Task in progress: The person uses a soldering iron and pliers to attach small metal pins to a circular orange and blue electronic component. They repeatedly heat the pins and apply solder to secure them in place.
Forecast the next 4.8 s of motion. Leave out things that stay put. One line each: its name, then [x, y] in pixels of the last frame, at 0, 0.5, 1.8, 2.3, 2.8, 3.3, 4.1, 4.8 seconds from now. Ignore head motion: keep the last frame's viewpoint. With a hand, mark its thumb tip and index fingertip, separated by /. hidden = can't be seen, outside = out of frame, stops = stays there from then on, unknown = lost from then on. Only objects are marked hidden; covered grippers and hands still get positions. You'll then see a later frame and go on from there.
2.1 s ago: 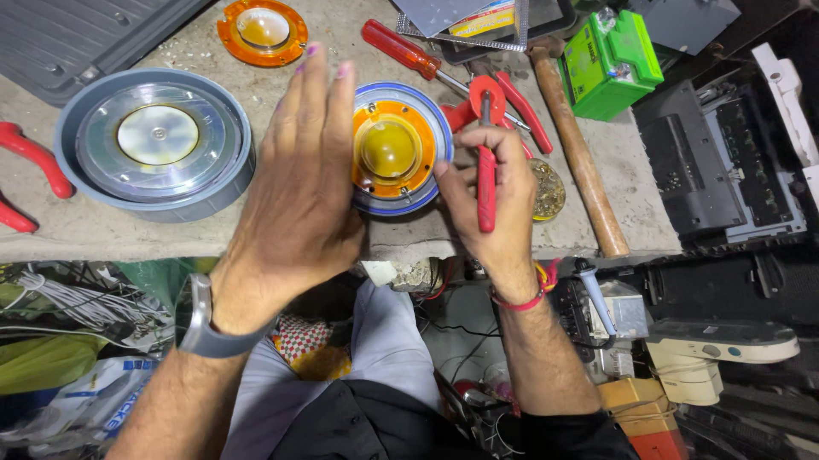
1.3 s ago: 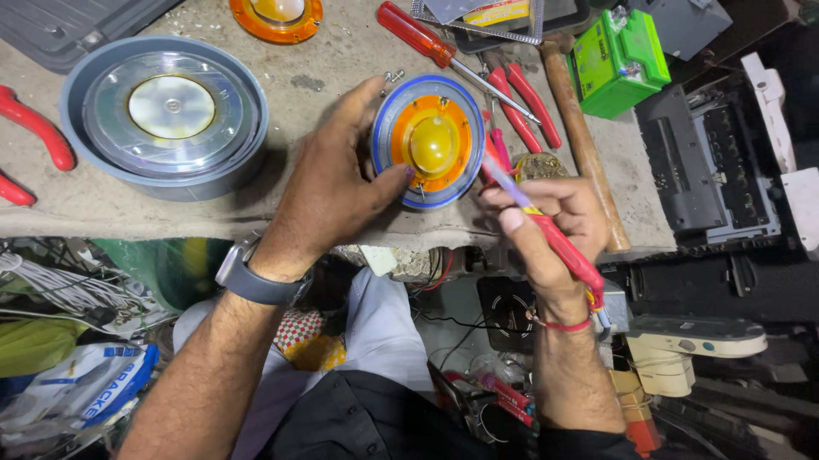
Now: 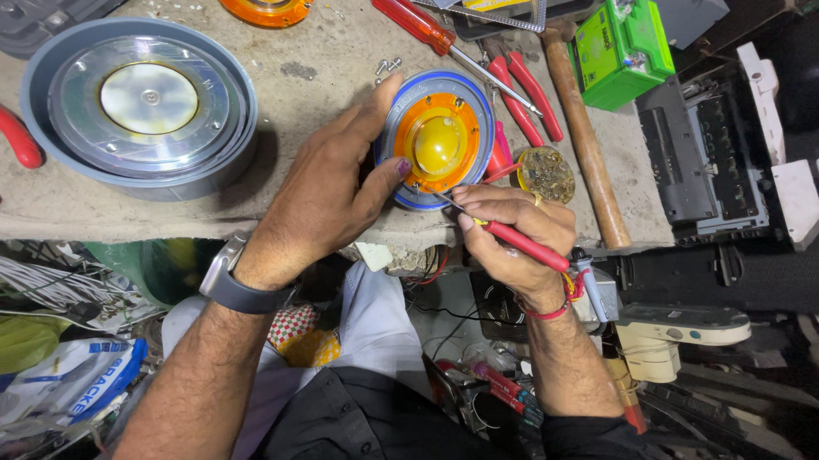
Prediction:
red-handled blade tool: [507, 234] [509, 239] [487, 243] [477, 237] [469, 234] [452, 239] [627, 265] [616, 172]
left hand: [402, 168]/[394, 73] [403, 173]/[397, 79] [383, 178]/[394, 163] [378, 180]/[392, 160] [379, 180]/[392, 160] [378, 180]/[392, 163] [386, 185]/[393, 165] [382, 188]/[390, 164]
right hand: [464, 210]/[475, 208] [466, 215]/[477, 214] [448, 215]/[466, 205] [438, 214]/[458, 201] [432, 210]/[451, 199] [429, 209]/[445, 200] [588, 226]/[610, 221] [598, 159]/[584, 162]

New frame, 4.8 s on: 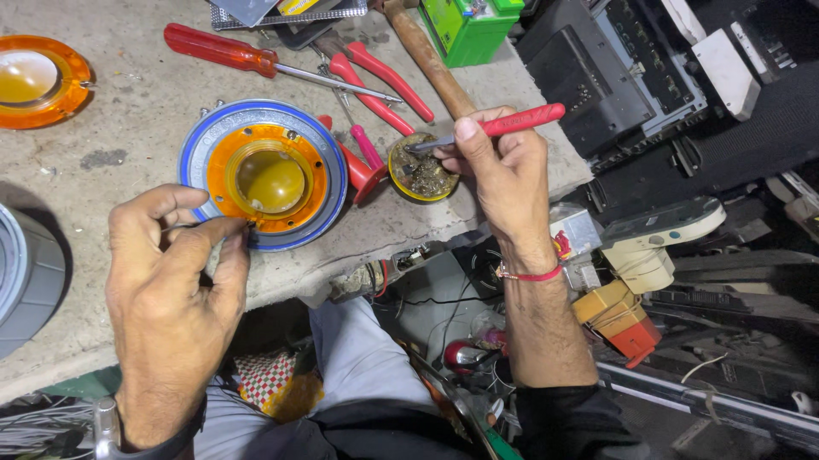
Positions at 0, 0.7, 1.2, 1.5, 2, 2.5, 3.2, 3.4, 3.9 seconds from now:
red-handled blade tool: [493, 128] [490, 130] [495, 129] [458, 219] [345, 272] [346, 286] [351, 290] [377, 281] [564, 163]
right hand: [466, 122]/[462, 127] [465, 128]/[457, 129] [480, 122]/[470, 124] [415, 219]/[427, 192] [314, 272]/[309, 255] [324, 278]/[303, 260] [338, 282]/[312, 261] [356, 278]/[344, 259] [522, 167]/[501, 168]

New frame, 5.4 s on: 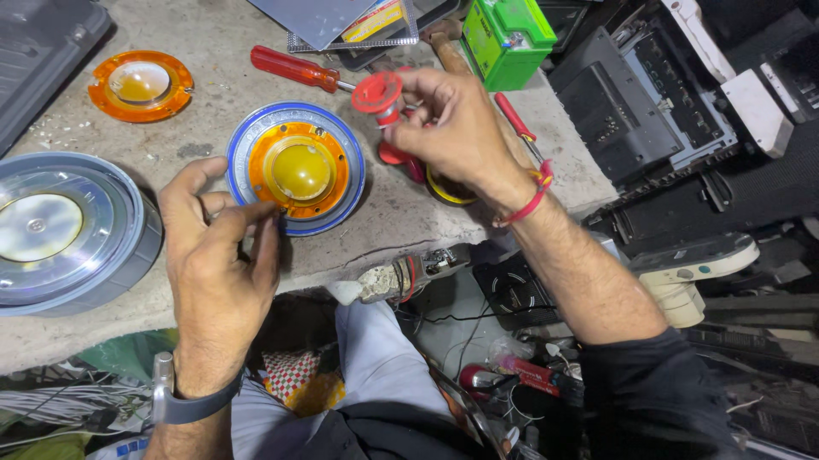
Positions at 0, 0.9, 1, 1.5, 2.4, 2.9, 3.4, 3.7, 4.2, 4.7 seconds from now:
red solder spool: [388, 118] [402, 151] [395, 147] [413, 145] [408, 176] stops
soldering iron with grey-blue handle: hidden hidden hidden hidden hidden [560, 259] [603, 306] [577, 270] [566, 257] [562, 257]
left hand: [272, 225]/[264, 204] [272, 223]/[270, 205] [273, 221]/[269, 204] [280, 214]/[268, 198] [271, 224]/[268, 210] [270, 223]/[265, 210] [268, 223]/[266, 210] [264, 223]/[265, 211] [252, 231]/[258, 222] [254, 230]/[260, 219]
right hand: [393, 133]/[382, 91] [433, 186]/[430, 172] [436, 182]/[431, 173] [431, 179]/[431, 179] [452, 241]/[426, 199] [592, 263]/[549, 254] [618, 318]/[603, 313] [582, 282]/[575, 277] [582, 258]/[572, 251] [577, 259]/[570, 251]

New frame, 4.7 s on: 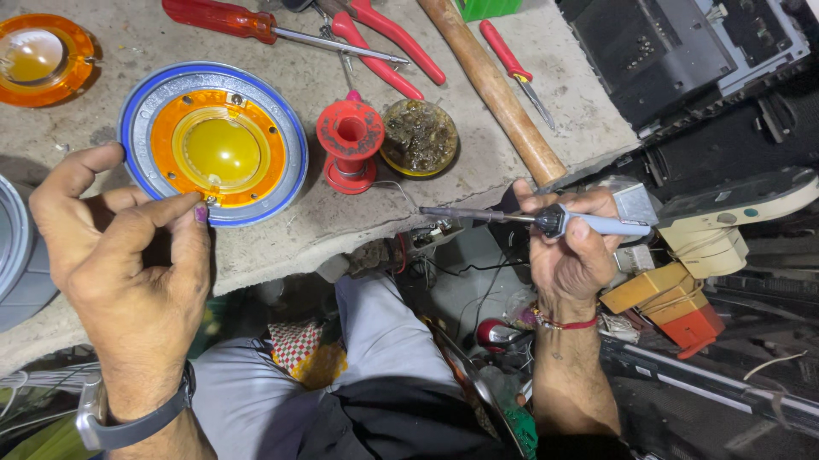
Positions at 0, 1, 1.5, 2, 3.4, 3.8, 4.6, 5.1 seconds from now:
soldering iron with grey-blue handle: [559, 221] [556, 221] [554, 222] [556, 217] [349, 219] [324, 242] [285, 249] [283, 251]
left hand: [188, 218]/[190, 207] [195, 205]/[192, 202] [193, 208]/[190, 202] [198, 208]/[196, 202] [204, 205]/[192, 187] stops
right hand: [576, 224]/[569, 213] [572, 224]/[567, 211] [570, 225]/[564, 219] [572, 222]/[566, 216] [336, 233]/[364, 203] [306, 258]/[338, 229] [276, 270]/[296, 248] [276, 274]/[297, 252]

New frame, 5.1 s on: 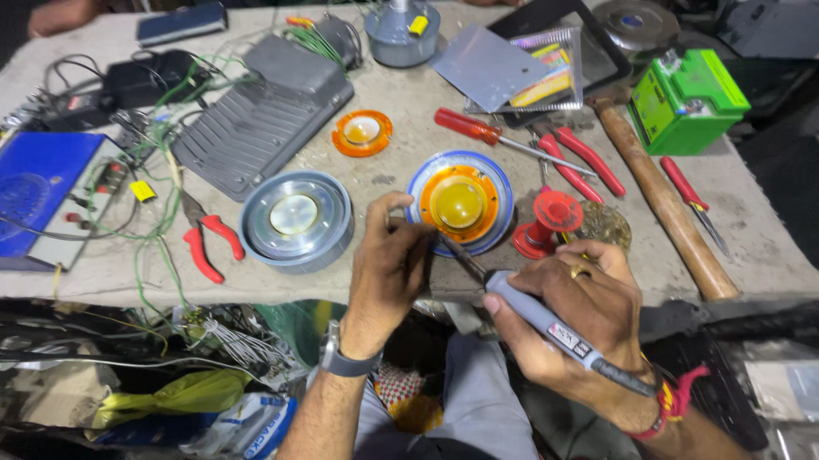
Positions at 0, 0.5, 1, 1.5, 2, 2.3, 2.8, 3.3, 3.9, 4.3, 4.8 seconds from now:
soldering iron with grey-blue handle: [503, 286] [542, 292] [526, 297] [507, 312] [517, 297] [521, 297] [527, 303] [544, 309] [676, 286] [775, 268] [553, 292]
right hand: [489, 301]/[517, 289] [527, 301]/[561, 287] [511, 309]/[546, 297] [496, 326]/[519, 315] [505, 306]/[533, 293] [509, 309]/[539, 298] [518, 315]/[549, 303] [530, 319]/[565, 308] [724, 294]/[762, 282] [711, 273]/[735, 259] [550, 302]/[578, 288]

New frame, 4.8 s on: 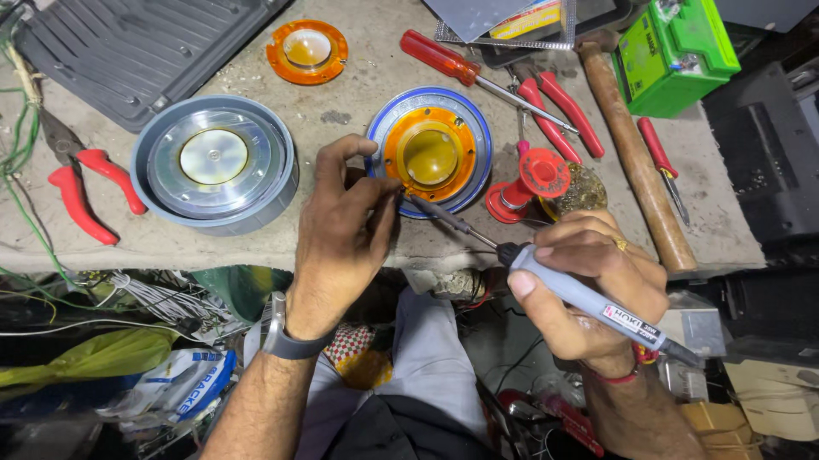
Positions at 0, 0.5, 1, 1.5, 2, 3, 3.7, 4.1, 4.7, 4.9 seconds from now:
soldering iron with grey-blue handle: [527, 261] [506, 262] [491, 268] [482, 273] [520, 296] [625, 334] [675, 362] [647, 342] stops
right hand: [523, 272]/[554, 257] [496, 272]/[529, 262] [480, 275]/[507, 270] [470, 278]/[503, 272] [504, 299]/[543, 292] [633, 348]/[659, 337] [688, 383]/[684, 360] [665, 353]/[659, 336] stops

